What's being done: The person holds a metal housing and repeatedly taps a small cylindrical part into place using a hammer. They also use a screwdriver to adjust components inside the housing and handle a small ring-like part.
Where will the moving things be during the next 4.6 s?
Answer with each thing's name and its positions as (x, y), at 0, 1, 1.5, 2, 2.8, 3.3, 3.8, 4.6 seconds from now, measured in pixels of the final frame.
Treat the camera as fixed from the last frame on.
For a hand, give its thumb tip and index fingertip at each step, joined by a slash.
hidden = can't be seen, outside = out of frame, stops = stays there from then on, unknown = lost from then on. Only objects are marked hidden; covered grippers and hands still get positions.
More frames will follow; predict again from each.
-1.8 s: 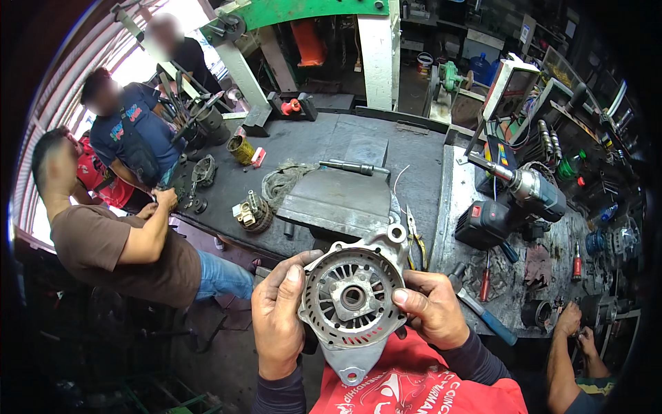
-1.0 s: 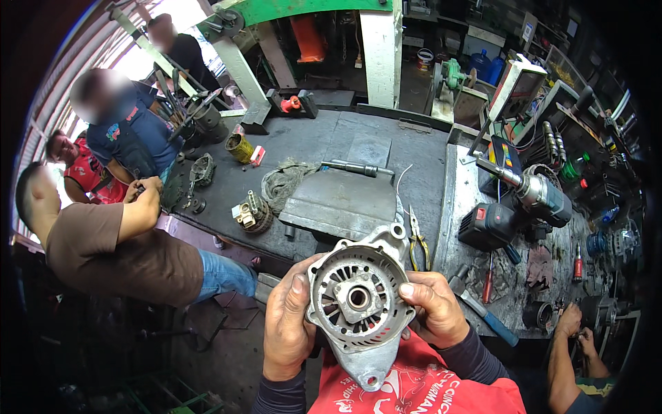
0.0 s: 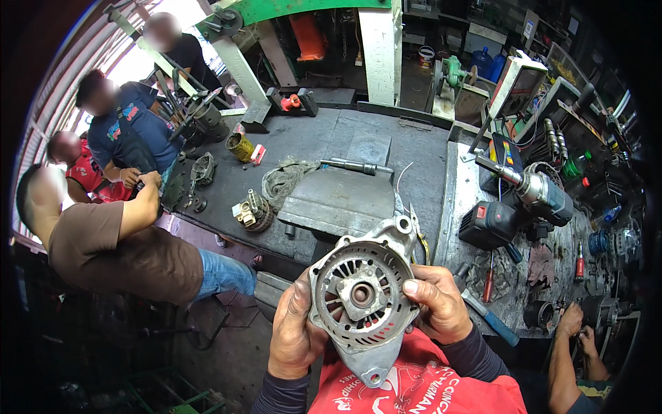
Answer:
silver alternator housing: (362, 294) (355, 285) (356, 287) (357, 289) (350, 281) (331, 275) (336, 255) (330, 270)
left hand: (294, 283)/(333, 260) (338, 325)/(310, 255) (333, 322)/(314, 258) (318, 315)/(325, 264) (301, 297)/(324, 261) (289, 301)/(300, 251) (346, 308)/(358, 267) (317, 310)/(350, 245)
right hand: (406, 281)/(383, 279) (388, 324)/(381, 292) (375, 341)/(361, 310) (390, 295)/(382, 267) (393, 313)/(384, 294) (439, 277)/(427, 260) (452, 276)/(448, 267) (388, 306)/(397, 230)

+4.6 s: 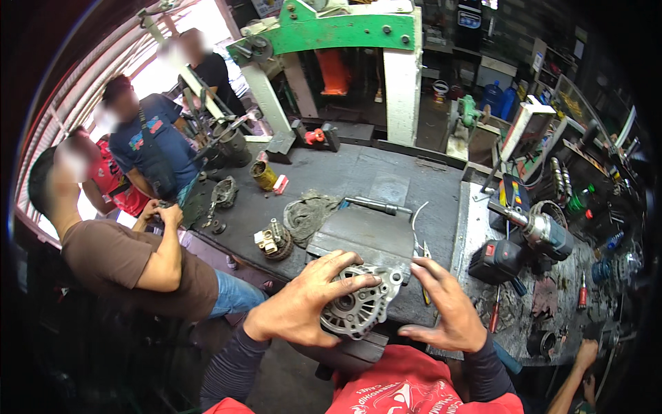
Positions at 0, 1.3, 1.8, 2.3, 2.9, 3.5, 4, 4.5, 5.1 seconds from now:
silver alternator housing: (355, 300) (369, 285) (372, 283) (368, 284) hidden hidden hidden hidden hidden
dark blue screwdriver: (518, 286) (518, 286) (510, 273) (511, 320) (518, 307) stops
left hand: (339, 336)/(375, 279) (359, 312)/(359, 258) (364, 309)/(356, 250) (369, 311)/(354, 255) (359, 300)/(345, 257) (369, 270)/(354, 239) (372, 262)/(358, 237) (363, 257)/(347, 238) (337, 278)/(318, 258)
right hand: (404, 334)/(416, 267) (452, 333)/(458, 317) (509, 287)/(512, 283) (499, 329)/(507, 324) (479, 322)/(486, 314) (507, 303)/(510, 298) (595, 298)/(594, 299) (585, 316)/(586, 318) (586, 323)/(585, 327)

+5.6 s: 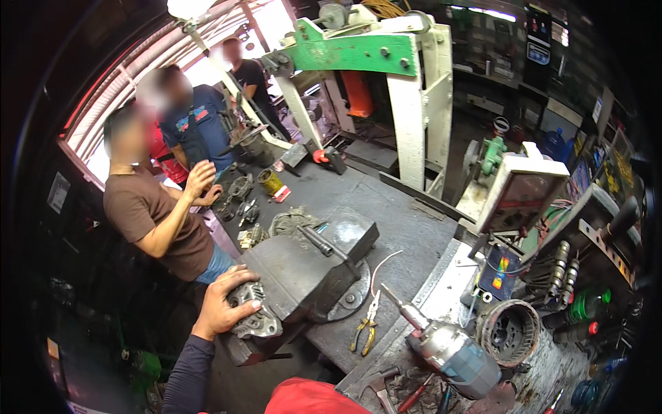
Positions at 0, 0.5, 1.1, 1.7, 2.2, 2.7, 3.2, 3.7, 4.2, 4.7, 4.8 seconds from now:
long screwdriver with translucent red handle: hidden hidden (178, 353) (186, 269) (186, 262) (147, 247) (159, 249) (167, 253) (385, 310) (388, 319) (391, 318)
left hand: (258, 307)/(255, 279) (263, 313)/(256, 268) (247, 319)/(252, 280) (242, 316)/(250, 286) (241, 313)/(249, 286) (251, 299)/(251, 289) (249, 306)/(250, 293) (255, 297)/(255, 286) (256, 215)/(260, 210) (312, 208)/(305, 207) (315, 209)/(309, 208)

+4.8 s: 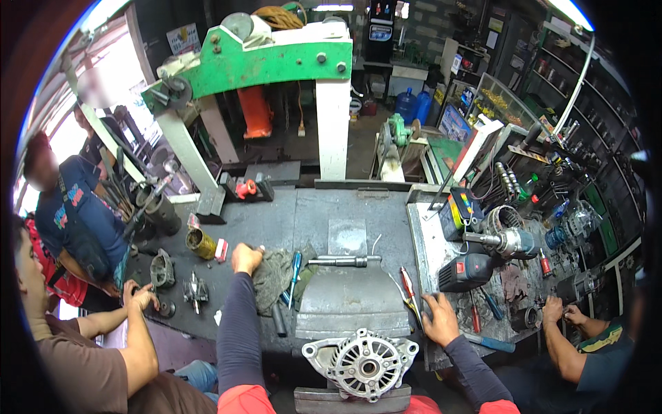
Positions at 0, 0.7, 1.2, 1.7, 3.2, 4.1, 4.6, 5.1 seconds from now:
silver alternator housing: (367, 366) (367, 366) (367, 366) (367, 366) (351, 356) outside (350, 377) (339, 365)
bright blue screwdriver with metal cap: (296, 270) (296, 270) (267, 264) (286, 219) (460, 319) (462, 338) stops
left hand: (261, 249)/(251, 252) (274, 276)/(263, 271) (256, 248)/(256, 242) (197, 279)/(215, 254) (361, 397)/(352, 362) outside (338, 382)/(344, 373) (330, 370)/(333, 363)
right hand: (423, 316)/(424, 295) (425, 329)/(427, 314) (421, 332)/(424, 315) (455, 336)/(456, 324) (465, 327)/(475, 322) (379, 382)/(381, 383) (353, 350)/(355, 347) (360, 352)/(363, 347)

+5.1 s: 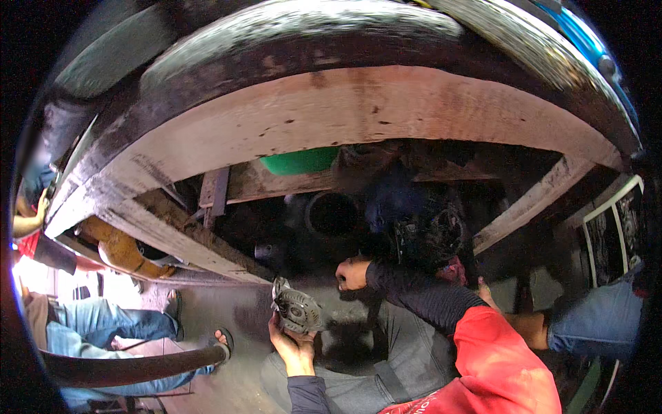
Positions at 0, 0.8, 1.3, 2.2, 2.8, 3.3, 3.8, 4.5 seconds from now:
silver alternator housing: (296, 309) (295, 329) (303, 321) hidden outside outside outside (377, 5)
bright blue screwdriver with metal cap: (579, 36) (579, 36) (579, 36) (579, 36) (579, 36) (579, 36) (525, 39) hidden
short steel pipe sleeve: (378, 246) (378, 246) (376, 251) outside hidden hidden hidden hidden
left hand: (273, 317)/(281, 302) (266, 341)/(276, 322) (268, 334)/(280, 314) unknown
right hand: (339, 286)/(344, 279) (387, 188)/(383, 196) (388, 207)/(381, 214) unknown

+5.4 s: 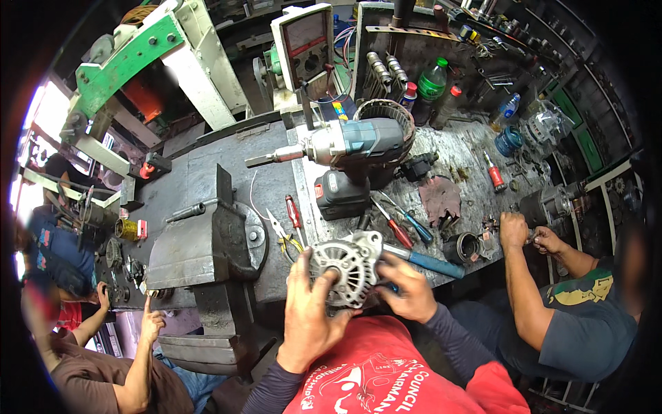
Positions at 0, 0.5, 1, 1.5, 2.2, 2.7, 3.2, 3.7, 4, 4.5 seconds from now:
silver alternator housing: (343, 273) (347, 273) (349, 272) (349, 274) (357, 273) (358, 274) (353, 273) stops
bright blue screwdriver with metal cap: (390, 287) (394, 264) (450, 254) (401, 253) (369, 263) (372, 254) (382, 254) (391, 250) (390, 253) (384, 255)
claw hammer with blue grip: (414, 258) (414, 258) hidden hidden (437, 266) (400, 243) (512, 256) (530, 254) (515, 256) (437, 253)
left hand: (352, 310)/(333, 273) (360, 307)/(334, 257) (370, 294)/(348, 246) (364, 291)/(360, 258) (353, 274)/(360, 254) (356, 270)/(358, 255) (357, 269)/(363, 252) stops
right hand: (383, 288)/(378, 266) (394, 279)/(403, 266) (493, 233)/(434, 262) (405, 224)/(388, 254) (388, 257)/(391, 241) (391, 247)/(403, 234) (479, 284)/(478, 242) (449, 294)/(464, 228) (458, 291)/(465, 218) (421, 255)/(424, 236)

